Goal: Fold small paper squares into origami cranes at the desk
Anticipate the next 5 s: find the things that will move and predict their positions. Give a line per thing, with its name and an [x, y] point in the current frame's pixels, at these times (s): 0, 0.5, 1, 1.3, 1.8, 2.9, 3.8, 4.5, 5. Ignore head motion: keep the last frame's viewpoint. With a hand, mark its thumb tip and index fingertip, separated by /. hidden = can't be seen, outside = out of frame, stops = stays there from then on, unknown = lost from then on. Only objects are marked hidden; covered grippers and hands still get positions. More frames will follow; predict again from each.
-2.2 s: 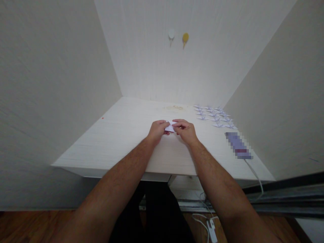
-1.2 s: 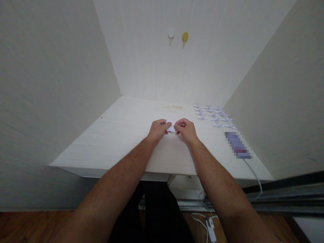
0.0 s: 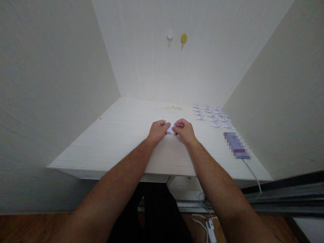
left hand: [171, 124]/[169, 128] [171, 124]/[169, 128] [171, 127]/[169, 126] [172, 127]/[170, 124] [173, 127]/[171, 122] [172, 128]/[170, 122] [172, 128]/[170, 128] stops

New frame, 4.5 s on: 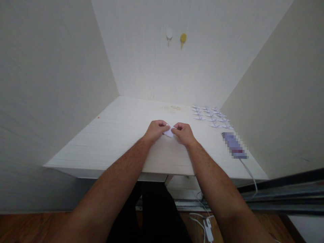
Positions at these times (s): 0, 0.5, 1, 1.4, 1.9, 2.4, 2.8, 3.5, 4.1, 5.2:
left hand: [171, 127]/[169, 128] [170, 127]/[168, 128] [171, 124]/[169, 126] [173, 129]/[169, 128] [168, 120]/[166, 124] [168, 129]/[166, 122] [169, 130]/[168, 122] [170, 133]/[169, 124] [171, 133]/[170, 124] [173, 131]/[172, 127]
right hand: [172, 129]/[173, 131] [170, 129]/[172, 131] [172, 128]/[175, 131] [171, 128]/[172, 129] [173, 126]/[172, 126] [171, 130]/[170, 128] [172, 130]/[171, 129] [174, 127]/[176, 128] [176, 126]/[177, 127] [175, 127]/[178, 126]

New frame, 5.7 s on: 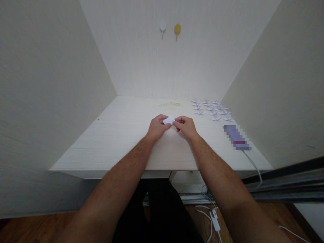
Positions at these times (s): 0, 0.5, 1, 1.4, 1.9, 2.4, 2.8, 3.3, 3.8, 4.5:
left hand: [172, 125]/[169, 120] [172, 125]/[169, 120] [172, 127]/[170, 120] [173, 128]/[170, 120] [173, 129]/[170, 122] [173, 129]/[171, 121] [174, 130]/[171, 121] [172, 124]/[171, 121] [171, 124]/[171, 122] [167, 122]/[167, 118]

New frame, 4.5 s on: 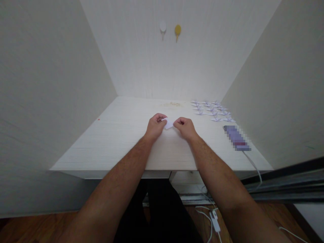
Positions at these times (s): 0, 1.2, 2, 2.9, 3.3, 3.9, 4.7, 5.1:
left hand: [167, 122]/[167, 118] [170, 124]/[169, 128] [170, 118]/[168, 125] [170, 120]/[168, 126] [170, 121]/[168, 126] [171, 121]/[168, 126] stops

